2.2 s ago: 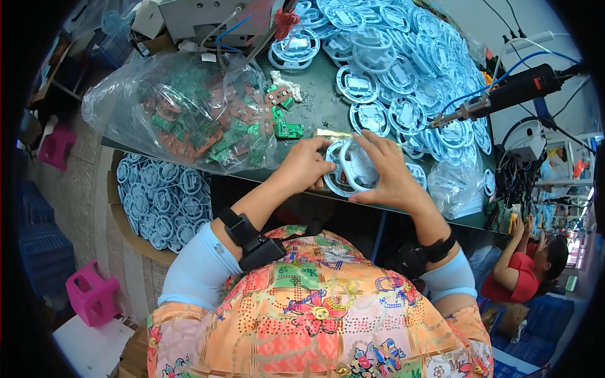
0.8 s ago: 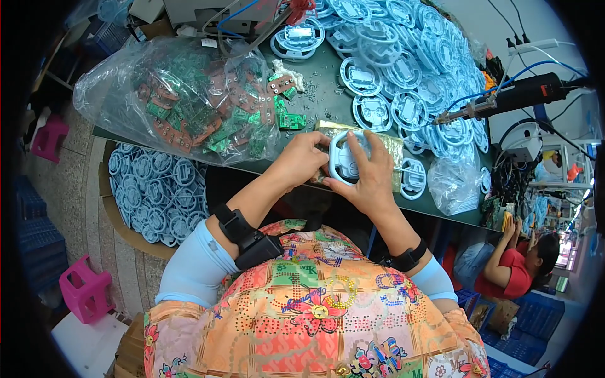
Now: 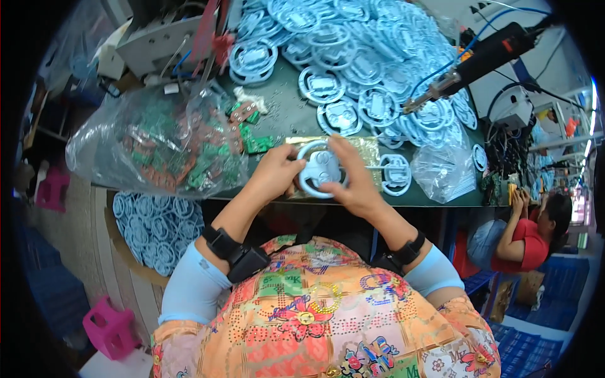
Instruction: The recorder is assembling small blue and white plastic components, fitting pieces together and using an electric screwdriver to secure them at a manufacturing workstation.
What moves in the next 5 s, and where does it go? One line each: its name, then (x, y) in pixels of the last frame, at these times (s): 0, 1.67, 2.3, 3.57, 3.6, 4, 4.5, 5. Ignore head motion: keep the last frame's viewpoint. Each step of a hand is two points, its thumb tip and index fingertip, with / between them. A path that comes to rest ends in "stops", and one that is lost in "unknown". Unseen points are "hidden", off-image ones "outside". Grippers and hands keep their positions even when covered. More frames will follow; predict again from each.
black electric screwdriver: (482, 60) (457, 59) (424, 50) (377, 51) (387, 51) (462, 89) (438, 80) (463, 111)
left hand: (304, 162)/(302, 161) (319, 192)/(319, 141) (315, 193)/(319, 141) (313, 195)/(308, 141) (312, 195)/(308, 140) (326, 193)/(336, 148) (327, 194)/(333, 149) (316, 195)/(315, 146)
right hand: (324, 181)/(338, 142) (449, 32)/(453, 13) (411, 27)/(423, 16) (352, 34)/(367, 18) (359, 33)/(372, 17) (453, 63)/(458, 47) (414, 58)/(421, 55) (443, 86)/(455, 55)

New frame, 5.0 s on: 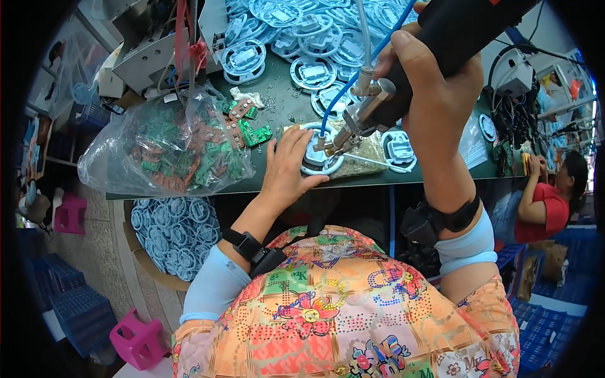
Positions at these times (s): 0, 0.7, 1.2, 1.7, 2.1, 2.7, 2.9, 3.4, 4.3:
black electric screwdriver: (430, 59) (410, 69) (351, 64) (478, 65) (448, 58) (453, 54) (468, 48) (463, 15) (463, 15)
blue wheel back shell with antenna: (318, 150) (320, 148) (320, 148) (315, 146) (313, 145) (312, 147) (312, 148) (314, 145) (300, 145)
left hand: (321, 181)/(311, 132) (325, 178)/(311, 129) (329, 178)/(310, 129) (335, 172)/(330, 131) (334, 170)/(342, 153) (331, 174)/(339, 145) (296, 166)/(289, 128) (307, 170)/(309, 128) (298, 162)/(282, 146)
right hand: (398, 37)/(407, 7) (385, 26)/(389, 9) (335, 56)/(343, 34) (461, 33)/(463, 15) (418, 34)/(427, 26) (422, 27)/(435, 19) (449, 21)/(463, 21) (496, 99)/(512, 91) (336, 163)/(341, 151)

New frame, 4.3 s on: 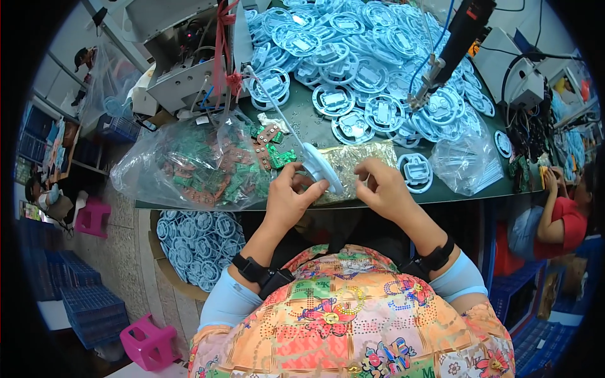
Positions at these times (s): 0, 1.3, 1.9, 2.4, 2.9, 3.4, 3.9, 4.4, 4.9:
blue steering wheel back shell: (334, 98) (334, 98) (334, 98) (339, 121) (363, 175) (373, 172) (372, 167) (359, 173) (355, 175)
green and brown circuit board: (284, 159) (284, 159) (276, 141) (307, 174) (332, 177) (331, 177) (333, 185) (332, 174) (352, 175)
left hand: (320, 183)/(305, 169) (299, 187)/(303, 177) (273, 149)/(276, 142) (307, 182)/(309, 162) (335, 184)/(332, 168) (318, 180)/(319, 170) (327, 185)/(330, 178) (323, 178)/(330, 169) (349, 177)/(355, 171)
right hand: (354, 184)/(358, 174) (336, 117)/(334, 103) (331, 122)/(336, 98) (354, 130)/(354, 123) (378, 200)/(372, 186) (394, 191)/(389, 175) (391, 188)/(385, 175) (377, 195)/(370, 184) (371, 197)/(367, 186)

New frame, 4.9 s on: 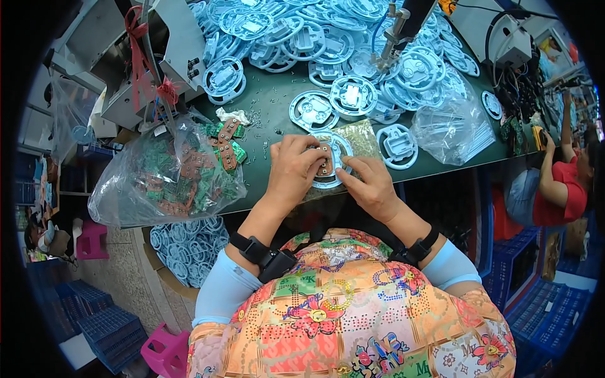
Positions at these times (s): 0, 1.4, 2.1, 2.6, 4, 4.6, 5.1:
thin blue antenna rod: hidden hidden hidden hidden (391, 162) (378, 162) (369, 160)
left hand: (321, 162)/(326, 154) (314, 166)/(320, 154) (315, 165)/(320, 154) (316, 167)/(320, 155) (332, 189)/(322, 156) stops
right hand: (348, 181)/(342, 170) (432, 135)/(431, 122) (453, 136)/(448, 116) (444, 133)/(443, 128) (368, 162)/(366, 154) (362, 166)/(360, 158) (372, 140)/(373, 129)

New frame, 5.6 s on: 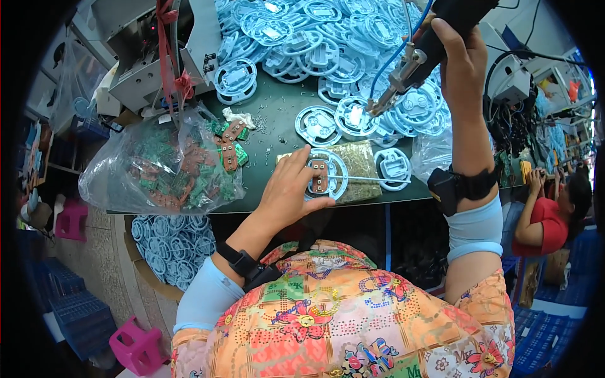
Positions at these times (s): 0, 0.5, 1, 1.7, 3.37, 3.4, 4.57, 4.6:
black electric screwdriver: (440, 40) (450, 79) (411, 77) (396, 78) (411, 80) (405, 81) (412, 90) (411, 90)
thin blue antenna rod: (371, 180) (370, 179) (367, 178) (369, 178) (368, 167) stops
left hand: (326, 202)/(320, 170) (316, 179)/(317, 168) (316, 180)/(315, 170) (316, 179)/(315, 172) (319, 199)/(317, 171) (319, 199)/(318, 171) stops
right hand: (438, 23)/(432, 17) (467, 26)/(462, 11) (394, 47)/(388, 52) (369, 60)/(373, 39) (398, 27)/(398, 33) (389, 32)/(392, 38) (389, 63)/(384, 68) (387, 64)/(381, 69)

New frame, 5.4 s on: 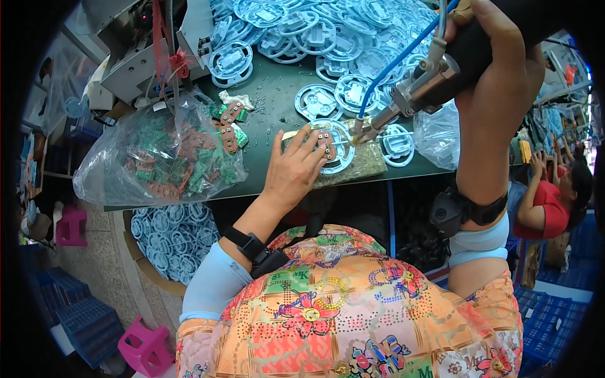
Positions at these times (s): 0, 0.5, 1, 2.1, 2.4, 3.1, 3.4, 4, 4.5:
black electric screwdriver: (473, 52) (430, 59) (425, 47) (452, 4) stops
blue steering wheel back shell: (328, 147) (328, 147) (324, 146) (327, 146) (327, 146) (320, 157) (314, 159) stops
blue steering wheel front shell: (319, 104) (319, 104) (319, 104) (278, 87) (301, 94) (334, 136) (305, 156) stops
left hand: (321, 162)/(323, 147) (320, 162)/(320, 151) (317, 160)/(319, 148) (252, 87)/(261, 88) (273, 94)/(281, 94) (301, 158)/(300, 146) (293, 155)/(297, 147) (295, 158)/(302, 148) (293, 157)/(302, 148)
right hand: outside (413, 33)/(405, 38) (408, 25)/(412, 17) (316, 118)/(328, 69) (299, 128)/(310, 61) (333, 173)/(339, 100) (321, 188)/(310, 125) (322, 191)/(305, 133) (321, 190)/(297, 141)

